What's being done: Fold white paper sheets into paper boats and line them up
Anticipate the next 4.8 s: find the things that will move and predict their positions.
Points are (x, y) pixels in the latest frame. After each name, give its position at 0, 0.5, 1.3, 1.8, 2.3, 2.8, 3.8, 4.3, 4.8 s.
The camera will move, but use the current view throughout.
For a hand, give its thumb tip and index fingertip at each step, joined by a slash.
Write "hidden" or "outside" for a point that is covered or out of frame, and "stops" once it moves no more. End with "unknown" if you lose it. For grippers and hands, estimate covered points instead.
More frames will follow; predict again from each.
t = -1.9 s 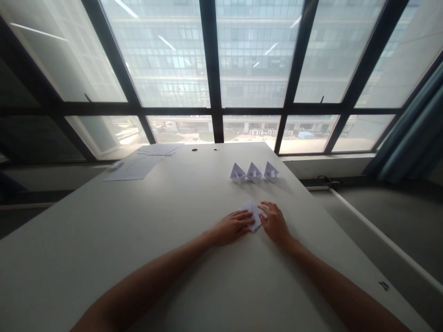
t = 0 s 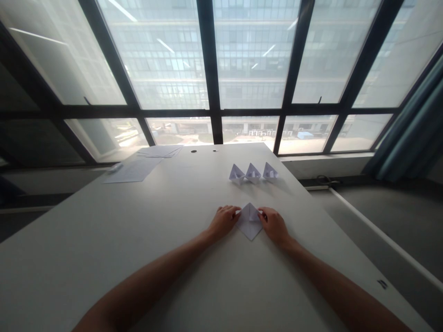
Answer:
white folded paper boat: (250, 221) (250, 223) (244, 218) (245, 220) (247, 222) (248, 205) stops
left hand: (239, 214)/(241, 211) (239, 217)/(246, 215) (245, 226)/(245, 210) (246, 228)/(246, 211) (248, 234)/(253, 213) (242, 210)/(233, 190) (244, 214)/(242, 199) (240, 210)/(238, 201) (240, 210)/(239, 199)
right hand: (260, 214)/(256, 211) (260, 218)/(254, 217) (251, 224)/(245, 216) (251, 222)/(247, 215) (254, 218)/(253, 214) (259, 211)/(263, 199) (258, 210)/(257, 210) stops

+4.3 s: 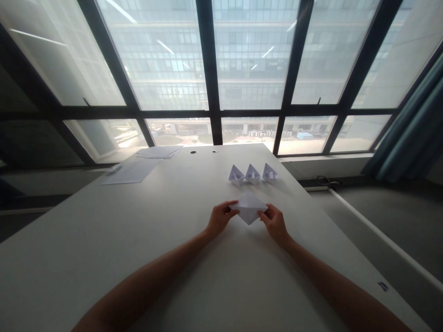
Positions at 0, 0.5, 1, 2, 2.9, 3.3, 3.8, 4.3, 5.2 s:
white folded paper boat: (248, 207) (248, 208) (248, 210) (247, 214) (249, 218) (247, 216) (245, 215) (244, 219) (244, 234)
left hand: (239, 211)/(238, 202) (239, 211)/(238, 200) (238, 210)/(239, 209) (242, 218)/(245, 213) (246, 221)/(248, 221) (246, 218)/(244, 223) (246, 219)/(245, 223) (245, 216)/(237, 227) (243, 213)/(237, 226)
right hand: (258, 212)/(260, 210) (259, 212)/(260, 210) (260, 212)/(257, 212) (255, 216)/(253, 217) (249, 220)/(249, 222) (251, 222)/(251, 223) (253, 219)/(250, 220) (253, 220)/(249, 208) (254, 229)/(246, 212)

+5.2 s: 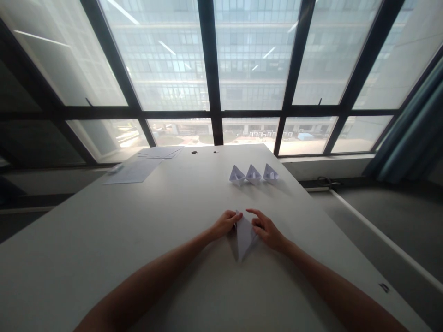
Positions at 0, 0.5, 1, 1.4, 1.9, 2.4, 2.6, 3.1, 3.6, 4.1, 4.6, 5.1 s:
white folded paper boat: (244, 234) (245, 236) (244, 228) (244, 219) (244, 218) (247, 221) (249, 225) (251, 223) (250, 222) (249, 221) (249, 218) (248, 211)
left hand: (243, 213)/(237, 226) (241, 210)/(241, 223) (239, 208)/(243, 221) (241, 210)/(243, 222) (242, 209)/(247, 218) (246, 216)/(250, 222) (249, 221)/(253, 216) (247, 222)/(252, 214) (249, 221)/(250, 211) (247, 219)/(249, 211) (244, 215)/(248, 208) (239, 210)/(244, 208)
right hand: (255, 229)/(246, 212) (254, 229)/(246, 213) (254, 223)/(249, 210) (253, 220)/(250, 207) (252, 221)/(248, 211) (249, 225)/(253, 226) (248, 225)/(253, 228) (248, 224)/(253, 228) (249, 223)/(254, 228) (251, 222)/(255, 227) (257, 217)/(252, 208) (261, 215)/(254, 209)

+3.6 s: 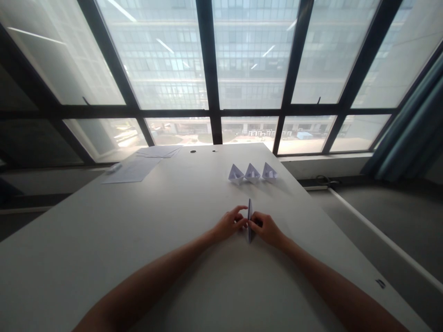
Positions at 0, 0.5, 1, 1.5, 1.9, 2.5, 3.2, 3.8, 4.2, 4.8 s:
white folded paper boat: (249, 220) (248, 220) (248, 217) (247, 210) (243, 214) (247, 214) (249, 226) (247, 228) stops
left hand: (248, 220)/(249, 210) (246, 218)/(248, 210) (244, 214)/(247, 207) (238, 208)/(243, 207) (245, 217)/(239, 208) (247, 225)/(245, 205) (250, 230)/(244, 230) (249, 226)/(241, 231) (249, 223)/(237, 230) (246, 220)/(238, 229)
right hand: (248, 222)/(253, 227) (250, 221)/(254, 226) (256, 216)/(251, 207) (260, 213)/(253, 208) (253, 216)/(250, 214) (252, 219)/(250, 216) (249, 223)/(255, 228) stops

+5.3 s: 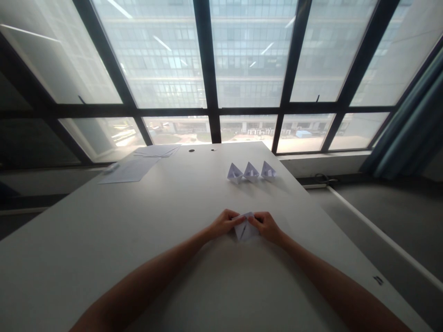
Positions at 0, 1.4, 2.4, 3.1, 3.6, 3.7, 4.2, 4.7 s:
white folded paper boat: (245, 227) (242, 210) (240, 206) (239, 213) (240, 219) (241, 219) (241, 218) (239, 213)
left hand: (245, 218)/(237, 228) (229, 199)/(235, 201) (231, 203)/(233, 195) (237, 206)/(235, 204) (244, 216)/(242, 211) (245, 217)/(243, 211) (245, 218)/(243, 219) (242, 215)/(243, 211)
right hand: (248, 218)/(254, 227) (257, 208)/(257, 215) (253, 212)/(254, 213) (248, 220)/(249, 216) (246, 222)/(254, 230) (246, 222)/(254, 230) (245, 220)/(254, 229) (244, 225)/(250, 232)

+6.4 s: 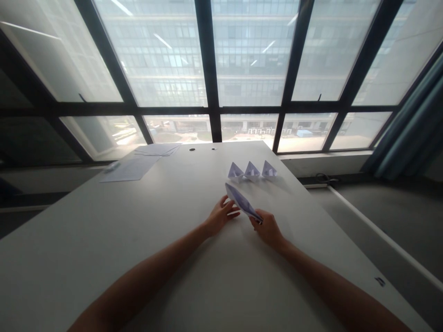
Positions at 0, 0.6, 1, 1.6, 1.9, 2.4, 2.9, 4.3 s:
white folded paper boat: (242, 203) (240, 213) (246, 214) (245, 222) (245, 222) (245, 224) (247, 221) (217, 189)
left hand: (234, 201)/(235, 196) (237, 205)/(237, 197) (243, 213)/(245, 204) (244, 218)/(245, 217) (241, 220)/(246, 217) (240, 219)/(246, 214) (241, 217)/(245, 213) (215, 190)/(211, 189)
right hand: (252, 219)/(249, 221) (247, 218)/(244, 215) (255, 210)/(252, 215) (253, 217)/(258, 221) (254, 218)/(257, 217) (254, 218)/(256, 213) (254, 216)/(254, 209) (259, 205)/(256, 209)

